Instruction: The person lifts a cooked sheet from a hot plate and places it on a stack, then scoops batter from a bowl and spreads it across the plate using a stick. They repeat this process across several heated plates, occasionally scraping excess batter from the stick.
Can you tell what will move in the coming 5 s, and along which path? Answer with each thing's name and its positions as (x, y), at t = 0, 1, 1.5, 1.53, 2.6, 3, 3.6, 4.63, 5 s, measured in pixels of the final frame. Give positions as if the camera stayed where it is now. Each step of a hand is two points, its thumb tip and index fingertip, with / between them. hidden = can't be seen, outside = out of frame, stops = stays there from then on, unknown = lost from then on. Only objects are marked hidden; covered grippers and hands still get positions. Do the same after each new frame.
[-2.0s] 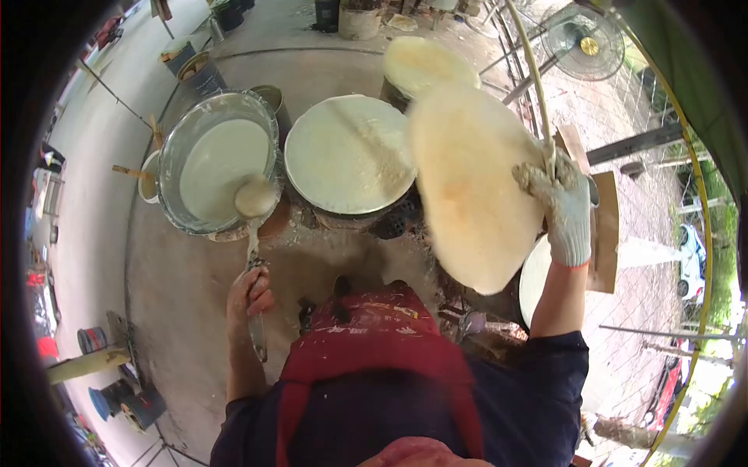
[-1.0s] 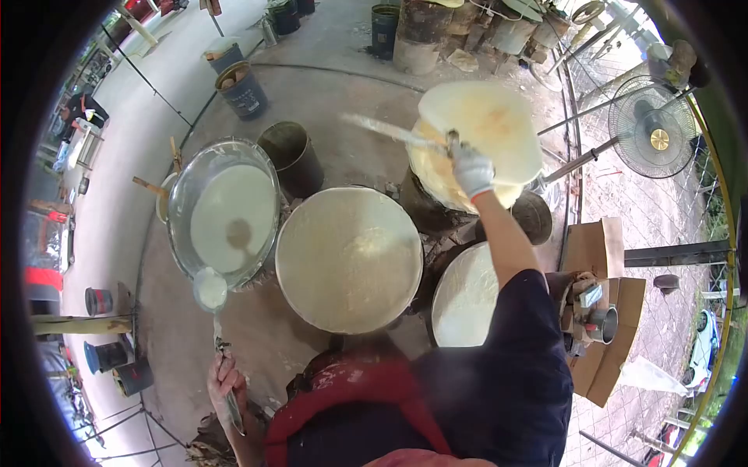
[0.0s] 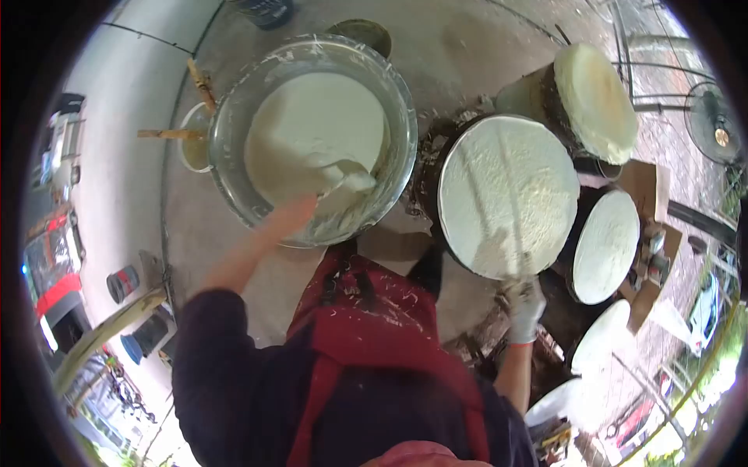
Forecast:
metal ladle: (333, 189) (291, 331) (208, 316) (216, 328) (533, 465) (551, 430) (597, 409) (594, 403) (591, 404)
long flat spreading stick: (514, 222) (330, 328) (450, 358) (454, 359) (482, 448) (535, 434) (544, 423) (549, 425) (552, 420)
left hand: (312, 207)/(309, 204) (276, 326)/(285, 340) (215, 322)/(239, 326) (234, 341)/(256, 340) (535, 462)/(527, 462) (548, 432)/(545, 428) (586, 408)/(588, 406) (586, 407)/(582, 406) (583, 409)/(579, 407)
right hand: (515, 282)/(526, 262) (343, 382)/(346, 367) (401, 399)/(421, 388) (404, 400)/(424, 389) (457, 452)/(460, 449) (522, 431)/(519, 432) (533, 422)/(533, 421) (536, 429)/(538, 426) (536, 429)/(539, 426)

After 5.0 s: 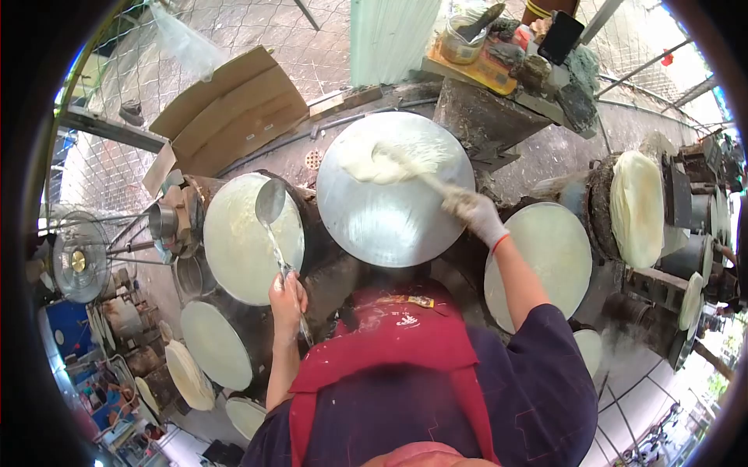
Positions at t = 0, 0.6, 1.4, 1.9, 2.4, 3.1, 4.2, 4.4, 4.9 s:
metal ladle: (276, 245) (280, 258) (313, 226) (316, 266) (234, 283) (282, 301) (335, 270) (374, 215) (392, 214)
long flat spreading stick: (418, 173) (388, 184) (393, 194) (389, 238) (395, 232) (415, 245) (462, 244) (480, 232) (436, 252)
left hand: (290, 272)/(299, 277) (294, 280)/(301, 287) (312, 261)/(304, 260) (306, 305)/(304, 301) (244, 311)/(248, 314) (298, 329)/(304, 330) (345, 299)/(350, 305) (378, 238)/(379, 247) (391, 226)/(388, 237)
right hand: (453, 204)/(446, 198) (443, 205)/(435, 203) (442, 206)/(434, 203) (386, 287)/(380, 289) (375, 271)/(376, 272) (431, 285)/(438, 286) (461, 278)/(456, 269) (483, 256)/(475, 254) (430, 294)/(423, 291)

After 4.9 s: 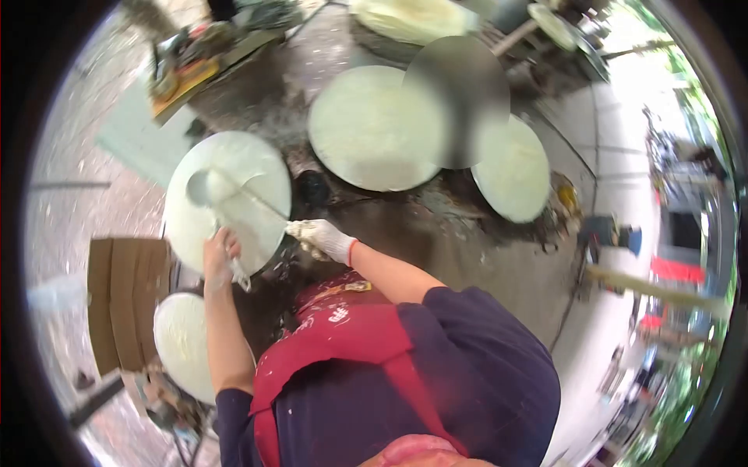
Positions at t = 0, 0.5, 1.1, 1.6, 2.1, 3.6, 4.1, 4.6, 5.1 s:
metal ladle: (215, 218) (192, 255) (234, 400) outside outside outside outside outside (471, 436)
long flat spreading stick: (259, 201) (279, 211) (260, 259) (267, 434) outside outside outside outside (438, 450)
left hand: (225, 225)/(231, 234) (196, 283)/(195, 287) (253, 411)/(258, 404) outside outside outside outside outside (482, 432)/(480, 431)
right hand: (292, 230)/(290, 235) (288, 213)/(288, 219) (313, 242)/(302, 234) (300, 412)/(294, 408) outside outside outside outside (460, 437)/(448, 440)

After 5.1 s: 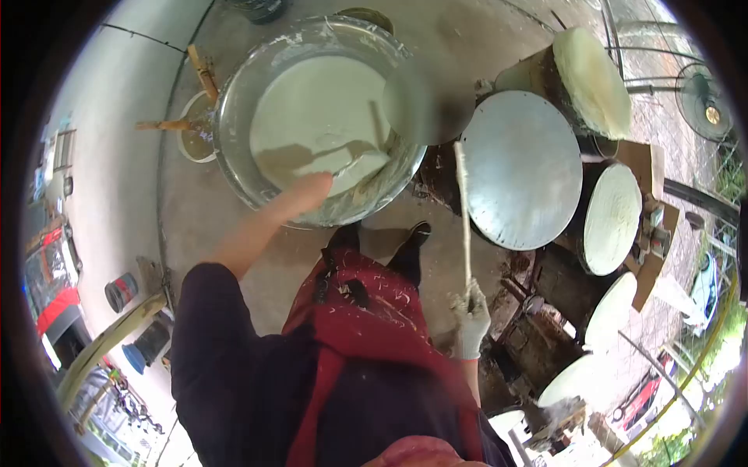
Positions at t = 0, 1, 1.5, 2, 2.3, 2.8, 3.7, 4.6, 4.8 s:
metal ladle: (342, 170) (272, 321) (278, 105) (583, 212) (577, 194) (538, 141) (441, 184) (442, 219) (459, 193)
long flat spreading stick: (465, 216) (363, 266) (502, 252) (579, 233) (574, 213) (589, 202) (557, 149) (528, 170) (549, 168)
left hand: (322, 185)/(322, 182) (255, 332)/(280, 351) (284, 171)/(298, 187) (570, 213)/(571, 232) (579, 207)/(569, 213) (534, 180)/(523, 166) (451, 226)/(438, 217) (453, 255)/(450, 258) (467, 223)/(452, 223)
right hand: (458, 299)/(473, 283) (413, 341)/(416, 320) (461, 322)/(479, 304) (554, 293)/(558, 279) (558, 253)/(562, 245) (565, 239)/(563, 231) (560, 203)/(557, 198) (569, 204)/(557, 195) (584, 189)/(573, 180)

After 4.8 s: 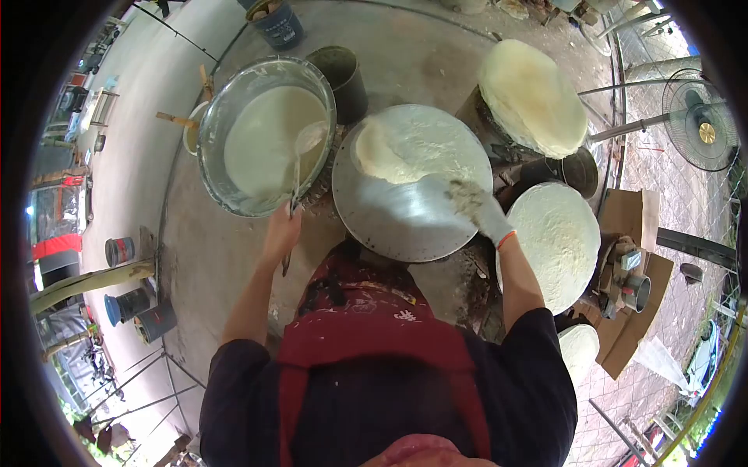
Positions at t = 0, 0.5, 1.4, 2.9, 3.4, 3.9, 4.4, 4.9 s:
metal ladle: (297, 181) (318, 189) (218, 207) (286, 251) (315, 249) (416, 177) (358, 211) (372, 224)
long flat spreading stick: (415, 169) (400, 182) (399, 217) (422, 182) (468, 246) (453, 253) (376, 232) (408, 258)
left hand: (299, 206)/(294, 207) (306, 221)/(298, 219) (224, 235)/(225, 244) (294, 281)/(297, 288) (322, 279)/(319, 287) (406, 192)/(396, 197) (360, 226)/(349, 232) (342, 216)/(343, 235)
right hand: (464, 192)/(454, 184) (450, 220)/(443, 206) (366, 251)/(365, 256) (440, 251)/(451, 236) (458, 285)/(453, 280) (436, 302)/(439, 294) (352, 271)/(349, 264) (378, 312)/(388, 301)

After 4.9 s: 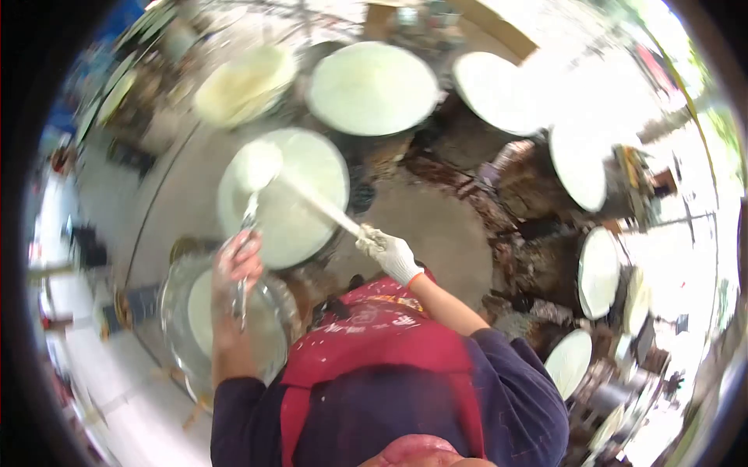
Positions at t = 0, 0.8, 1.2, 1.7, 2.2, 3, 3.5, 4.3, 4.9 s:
metal ladle: (251, 208) (527, 76) (521, 53) (524, 48) (524, 41) (601, 118) (652, 206) (651, 218) (655, 244)
long flat spreading stick: (321, 203) (556, 131) (558, 115) (545, 91) (512, 36) (607, 210) (622, 294) (687, 289) (651, 258)
thin round cooked sheet: (497, 93) (497, 93) (497, 93) (497, 93) (508, 86) (627, 220) (591, 271) (657, 291) (657, 291)
left hand: (241, 231)/(254, 235) (515, 82)/(533, 89) (513, 55)/(524, 66) (521, 52)/(532, 59) (525, 47)/(533, 55) (593, 109)/(596, 121) (651, 197)/(650, 209) (650, 213)/(646, 219) (654, 242)/(651, 247)
right hand: (368, 242)/(364, 233) (557, 162)/(563, 162) (569, 146)/(572, 143) (563, 117)/(561, 112) (539, 69)/(537, 67) (645, 248)/(647, 245) (603, 309)/(607, 310) (677, 301)/(677, 300) (647, 290)/(650, 287)

